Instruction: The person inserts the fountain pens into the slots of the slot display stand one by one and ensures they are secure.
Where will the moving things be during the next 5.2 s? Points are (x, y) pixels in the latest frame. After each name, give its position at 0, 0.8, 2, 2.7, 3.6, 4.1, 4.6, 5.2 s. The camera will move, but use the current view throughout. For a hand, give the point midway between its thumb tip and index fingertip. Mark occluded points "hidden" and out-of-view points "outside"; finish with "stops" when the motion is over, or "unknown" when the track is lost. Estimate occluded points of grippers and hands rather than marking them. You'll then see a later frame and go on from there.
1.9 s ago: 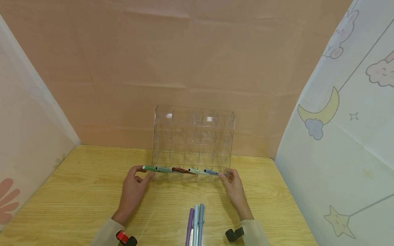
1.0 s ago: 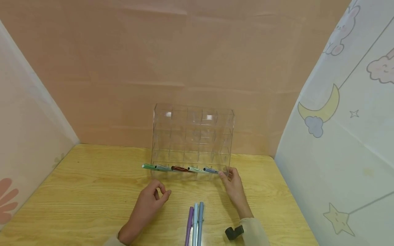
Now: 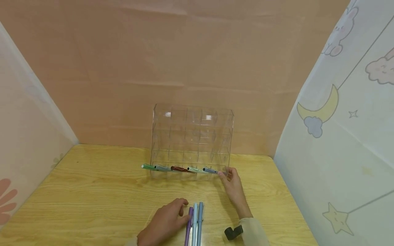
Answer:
purple fountain pen: (188, 227) (187, 228) (182, 231) (176, 230) (177, 228) (181, 228) (186, 221) (189, 206)
left hand: (192, 215) (193, 218) (189, 218) (189, 213) (188, 213) (188, 214) (186, 206) (185, 195)

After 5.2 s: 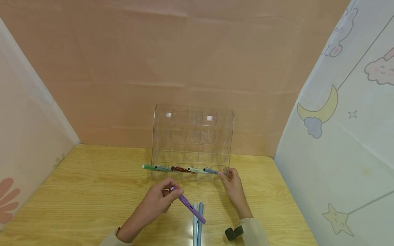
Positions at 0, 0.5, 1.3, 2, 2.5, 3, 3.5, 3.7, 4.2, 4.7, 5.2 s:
purple fountain pen: (188, 206) (188, 191) (191, 166) (197, 151) (201, 146) (207, 146) (210, 149) (212, 151) (213, 152) stops
left hand: (185, 195) (181, 185) (184, 163) (191, 149) (196, 145) (205, 145) (210, 148) (211, 150) (214, 152) stops

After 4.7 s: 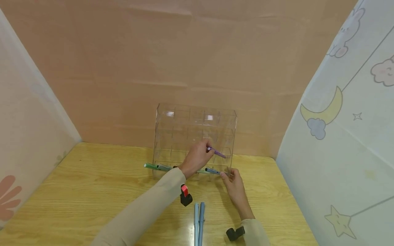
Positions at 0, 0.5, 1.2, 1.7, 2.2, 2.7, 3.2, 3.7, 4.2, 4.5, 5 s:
left hand: (216, 153) (216, 154) (208, 155) (204, 165) (199, 178) (200, 195) (199, 201) (201, 209) (202, 211) stops

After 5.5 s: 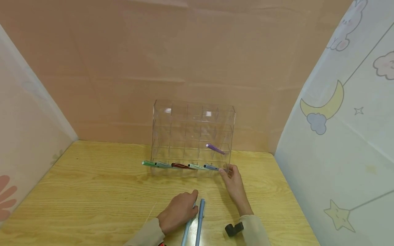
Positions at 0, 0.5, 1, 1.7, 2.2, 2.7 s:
light blue fountain pen: (188, 226) (184, 224) (184, 221) (193, 219) (194, 214) (194, 201)
left hand: (199, 209) (194, 205) (199, 204) (202, 204) (200, 200) (196, 190)

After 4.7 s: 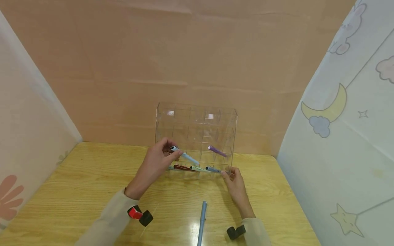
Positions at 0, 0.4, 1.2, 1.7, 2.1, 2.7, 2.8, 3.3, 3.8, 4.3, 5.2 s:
light blue fountain pen: (186, 156) (186, 150) (193, 147) (193, 145) (193, 144) (195, 143) (196, 143) (198, 145) (200, 145) stops
left hand: (182, 152) (183, 148) (191, 147) (191, 145) (191, 143) (193, 142) (194, 142) (195, 143) (195, 144) (197, 146) (194, 143)

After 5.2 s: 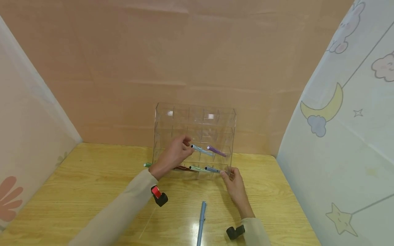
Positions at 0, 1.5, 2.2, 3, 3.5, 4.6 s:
left hand: (195, 147) (197, 186) (204, 201) (209, 207) stops

